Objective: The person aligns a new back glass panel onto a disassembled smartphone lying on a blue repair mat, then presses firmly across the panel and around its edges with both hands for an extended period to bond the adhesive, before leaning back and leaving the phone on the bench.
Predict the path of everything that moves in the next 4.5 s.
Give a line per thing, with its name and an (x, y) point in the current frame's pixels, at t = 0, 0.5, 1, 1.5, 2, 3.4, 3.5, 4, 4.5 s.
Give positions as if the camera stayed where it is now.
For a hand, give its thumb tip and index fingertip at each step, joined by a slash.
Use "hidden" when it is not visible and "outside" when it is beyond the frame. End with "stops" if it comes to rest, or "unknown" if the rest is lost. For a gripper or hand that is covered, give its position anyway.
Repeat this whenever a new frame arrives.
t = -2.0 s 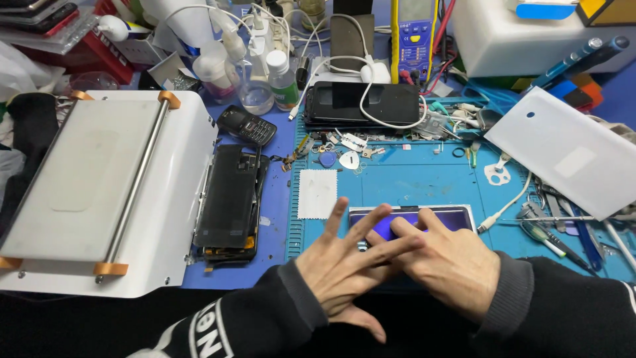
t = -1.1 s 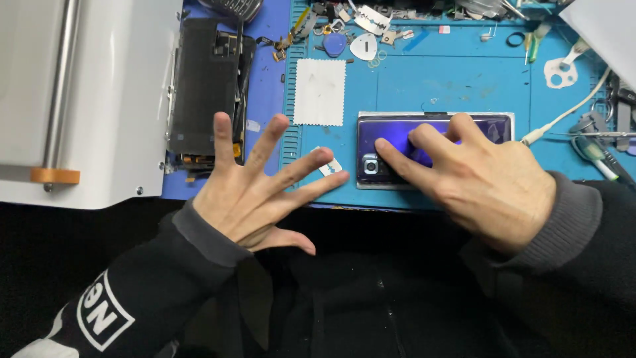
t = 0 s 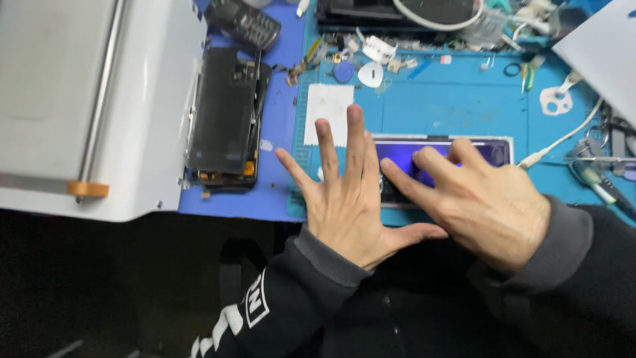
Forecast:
purple smartphone: (441, 172) (452, 158) (457, 159) (452, 156) (440, 162) (428, 181) stops
left hand: (440, 236)/(361, 130) (441, 273)/(368, 158) (450, 255)/(373, 129) (456, 223)/(376, 96) (443, 276)/(358, 151) (429, 309)/(346, 180) (434, 288)/(353, 163) (423, 300)/(348, 174) (426, 302)/(346, 175)
right hand: (437, 217)/(387, 158) (445, 196)/(393, 140) (444, 204)/(398, 142) (440, 213)/(396, 144) (439, 205)/(383, 152) (436, 215)/(381, 171) (433, 219)/(380, 172) stops

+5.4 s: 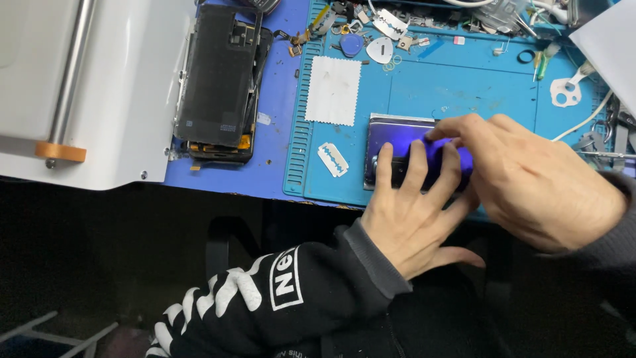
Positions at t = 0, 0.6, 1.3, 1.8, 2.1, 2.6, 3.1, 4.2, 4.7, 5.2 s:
purple smartphone: (442, 159) (430, 159) (448, 164) (457, 153) (441, 155) (425, 176) (418, 183) (438, 165) (437, 161) (441, 167)
left hand: (477, 256)/(472, 177) (487, 259)/(467, 158) (494, 195)/(506, 141) (496, 188)/(501, 130) (483, 202)/(492, 152) (484, 213)/(479, 169) (479, 230)/(479, 184) (481, 193)/(481, 156) (490, 193)/(493, 140) (483, 204)/(490, 161)
right hand: (481, 185)/(441, 130) (504, 132)/(485, 109) (393, 155)/(370, 102) (423, 147)/(393, 96) (442, 156)/(414, 107) (386, 178)/(353, 128) (388, 178)/(358, 130) (410, 157)/(382, 92) (388, 151)/(365, 86) (417, 167)/(392, 103)

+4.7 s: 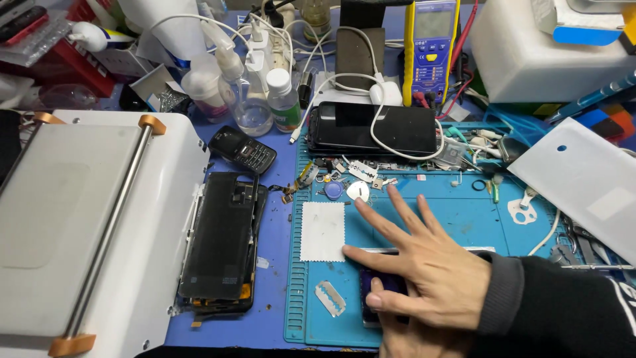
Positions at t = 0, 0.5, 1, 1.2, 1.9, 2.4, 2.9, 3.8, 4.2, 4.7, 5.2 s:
purple smartphone: (422, 287) (426, 296) (427, 303) (423, 308) (417, 310) (419, 311) (419, 307) (421, 305) (414, 304) (413, 310) (418, 310)
left hand: (474, 313)/(460, 266) (471, 327)/(463, 289) (466, 346)/(460, 306) (466, 347)/(457, 307) (462, 345)/(455, 311) (455, 341)/(462, 310) (462, 348)/(470, 313) (469, 331)/(473, 304) (449, 340)/(461, 309) stops
right hand: (378, 300)/(351, 248) (404, 308)/(373, 256) (422, 318)/(391, 267) (398, 323)/(366, 270) (423, 329)/(390, 271) (473, 330)/(435, 273) (451, 326)/(414, 269) (466, 308)/(428, 267) (458, 308)/(424, 263) (451, 320)/(415, 276) (471, 310)/(440, 268)

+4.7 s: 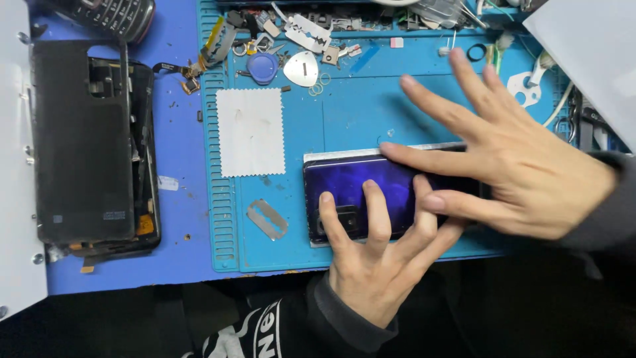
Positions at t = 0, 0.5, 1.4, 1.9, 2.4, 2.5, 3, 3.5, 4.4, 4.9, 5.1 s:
purple smartphone: (392, 195) (397, 194) (391, 197) (394, 191) (394, 195) (396, 195) (403, 190) (411, 190) (432, 195) (407, 218) (403, 224)
left hand: (434, 228)/(455, 196) (435, 229)/(455, 195) (434, 224)/(456, 194) (429, 223)/(459, 194) (431, 221)/(465, 193) (432, 219)/(466, 194) (430, 218)/(479, 189) (423, 223)/(480, 192) (415, 272)/(488, 204) (346, 286)/(421, 230) (347, 298)/(425, 236)
right hand: (442, 208)/(399, 154) (475, 198)/(440, 143) (485, 209)/(447, 158) (496, 196)/(470, 138) (504, 213)/(478, 153) (541, 214)/(516, 157) (496, 261)/(494, 198) (494, 269)/(498, 205) (478, 240)/(490, 188) (511, 294)/(469, 238) (498, 237)/(464, 207)

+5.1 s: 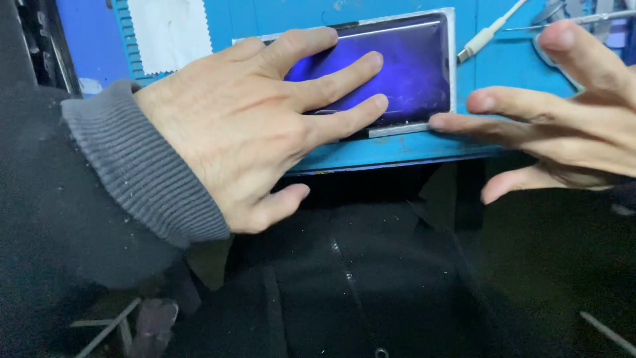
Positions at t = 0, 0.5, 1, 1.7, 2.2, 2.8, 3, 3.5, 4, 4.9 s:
purple smartphone: (350, 80) (341, 71) (338, 69) (340, 70) (335, 73) (336, 77) (335, 83) (340, 77) (338, 81) (349, 81)
left hand: (293, 181)/(376, 90) (266, 170)/(366, 90) (264, 169)/(370, 89) (258, 175)/(372, 102) (259, 172)/(369, 97) (261, 182)/(370, 107) (257, 182)/(369, 111) (259, 177)/(370, 104) (258, 177)/(374, 109) (266, 175)/(384, 108)
right hand: (500, 147)/(455, 106) (522, 166)/(463, 108) (516, 58)/(456, 70) (436, 173)/(375, 109) (568, 27)/(506, 32) (418, 198)/(350, 133) (433, 197)/(371, 120) (436, 194)/(369, 127) (457, 182)/(404, 115) (455, 200)/(389, 136)

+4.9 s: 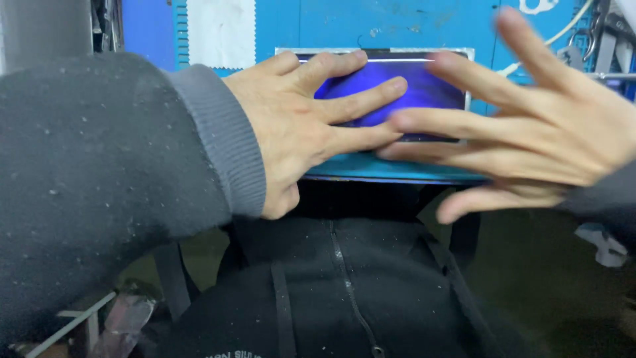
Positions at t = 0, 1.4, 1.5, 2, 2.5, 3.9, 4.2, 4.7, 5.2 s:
purple smartphone: (372, 97) (380, 97) (377, 91) (367, 106) (302, 101) (431, 67) (483, 42) (452, 49) (491, 60)
left hand: (282, 180)/(402, 126) (434, 211)/(427, 127) (432, 204)/(421, 128) (449, 169)/(450, 107) (241, 184)/(226, 93) (466, 179)/(478, 79) (497, 167)/(519, 62) (436, 139)/(460, 69) (410, 144)/(491, 107)
right hand: (464, 219)/(404, 152) (438, 146)/(469, 52) (439, 168)/(471, 81) (389, 146)/(383, 53) (250, 198)/(267, 109) (580, 207)/(610, 229) (585, 237)/(605, 229) outside (594, 246)/(596, 239)

